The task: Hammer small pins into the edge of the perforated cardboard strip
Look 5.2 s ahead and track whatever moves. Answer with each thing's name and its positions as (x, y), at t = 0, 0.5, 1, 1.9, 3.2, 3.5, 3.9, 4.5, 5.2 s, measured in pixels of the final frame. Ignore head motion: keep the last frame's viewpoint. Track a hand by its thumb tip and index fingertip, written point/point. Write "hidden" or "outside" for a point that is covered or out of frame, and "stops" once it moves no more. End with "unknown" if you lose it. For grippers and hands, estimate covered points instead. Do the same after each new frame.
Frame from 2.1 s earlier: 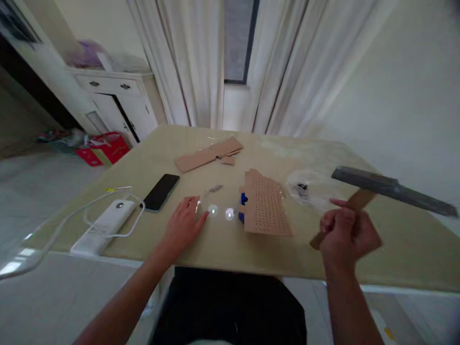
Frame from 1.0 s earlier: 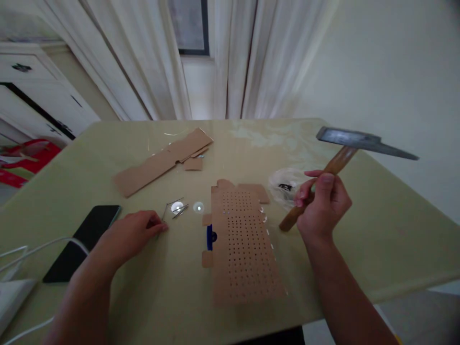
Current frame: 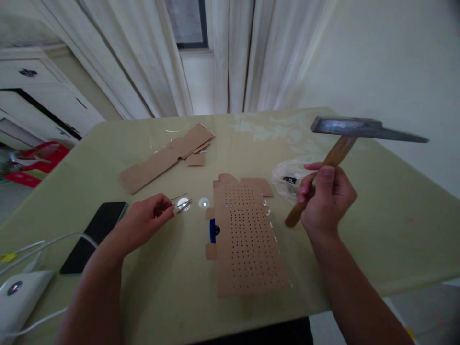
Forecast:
hammer with wooden handle: (340, 150) (338, 150) (338, 151) (329, 153) (335, 150) stops
small metal pin: (172, 207) (172, 207) (168, 206) (202, 188) (236, 198) (237, 198) (237, 198) (237, 198) (234, 195)
left hand: (176, 209)/(171, 213) (166, 196)/(164, 195) (169, 200)/(166, 200) (203, 188)/(199, 185) (238, 201)/(236, 201) stops

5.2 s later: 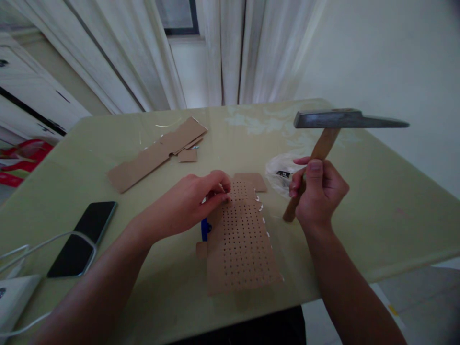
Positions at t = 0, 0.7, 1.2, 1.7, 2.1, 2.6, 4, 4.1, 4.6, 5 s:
hammer with wooden handle: (325, 143) (324, 144) (324, 143) (324, 143) (324, 144) (324, 144) (261, 188) stops
right hand: (314, 157)/(295, 165) (312, 157)/(295, 165) (312, 157)/(295, 165) (313, 157)/(295, 165) (312, 157)/(295, 166) (312, 156)/(295, 166) (266, 205)/(284, 214) (266, 206)/(285, 214) (267, 205)/(284, 213) (270, 205)/(283, 214)

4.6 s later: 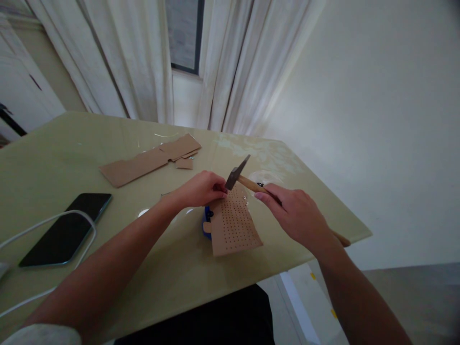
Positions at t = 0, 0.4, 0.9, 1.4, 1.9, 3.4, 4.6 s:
hammer with wooden handle: (251, 185) (251, 185) (255, 182) (256, 182) (251, 191) (301, 183) (286, 192)
small metal pin: hidden hidden hidden hidden hidden (173, 193) (231, 193)
left hand: (226, 196)/(223, 199) (225, 197)/(224, 198) (225, 198)/(224, 199) (225, 198)/(224, 199) (228, 208)/(222, 200) (171, 194)/(170, 194) (231, 191)/(231, 194)
right hand: (255, 192)/(263, 202) (256, 193)/(262, 203) (260, 190)/(263, 201) (259, 191)/(262, 201) (253, 198)/(258, 207) (291, 188)/(281, 189) (277, 196)/(270, 192)

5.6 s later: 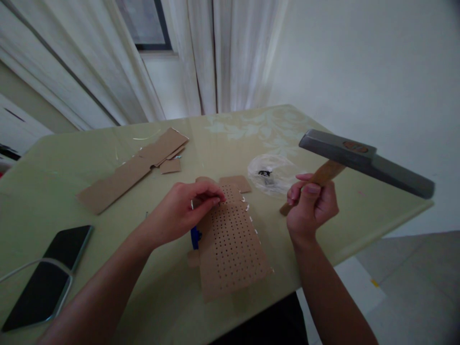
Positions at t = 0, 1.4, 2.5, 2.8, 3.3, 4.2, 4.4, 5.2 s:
hammer with wooden handle: (328, 172) (326, 171) (322, 172) (323, 171) (317, 171) (254, 190) (262, 182) (262, 184)
right hand: (313, 183)/(298, 182) (310, 182)/(297, 182) (309, 182)/(295, 182) (309, 182)/(296, 182) (304, 182)/(292, 181) (262, 201)/(271, 209) (267, 198)/(273, 203) (267, 202)/(274, 207)

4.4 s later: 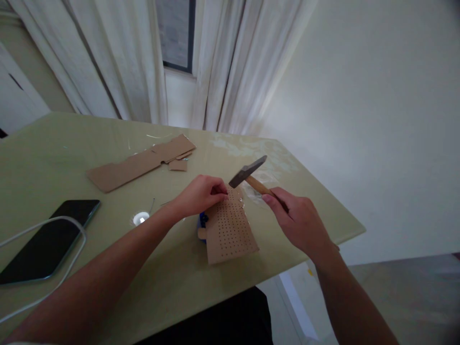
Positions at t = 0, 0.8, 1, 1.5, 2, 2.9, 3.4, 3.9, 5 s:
hammer with wooden handle: (258, 186) (258, 187) (251, 196) (253, 195) (253, 195) (281, 162) (290, 164) (283, 165) (279, 164)
small metal pin: (152, 204) (152, 204) (152, 204) (152, 204) (152, 204) (152, 204) (150, 192) (169, 184) (227, 197)
left hand: (226, 197)/(226, 198) (227, 199)/(225, 199) (226, 199)/(223, 201) (225, 201)/(223, 202) (231, 212)/(222, 203) (167, 176)/(162, 173) (148, 201)/(150, 196) (169, 187)/(167, 187) (226, 194)/(227, 196)
right hand: (262, 196)/(263, 203) (261, 198)/(263, 206) (257, 201)/(260, 209) (258, 202)/(260, 209) (255, 203)/(258, 211) (277, 172)/(267, 177) (284, 171)/(273, 175) (278, 172)/(267, 177) (276, 173)/(265, 177)

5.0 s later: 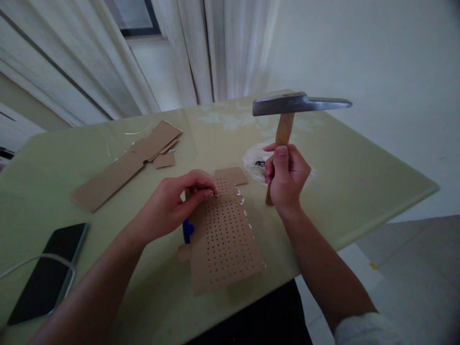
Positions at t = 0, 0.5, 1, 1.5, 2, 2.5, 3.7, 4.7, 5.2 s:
hammer with wooden handle: (285, 128) (284, 129) (283, 128) (283, 129) (281, 129) (279, 129) (278, 130) (277, 132) (272, 177)
right hand: (281, 144)/(266, 153) (281, 144)/(265, 152) (280, 144)/(265, 153) (279, 145)/(265, 153) (277, 145)/(263, 153) (277, 145)/(263, 152) (275, 146)/(262, 153) (275, 147)/(262, 155) (275, 190)/(279, 190)

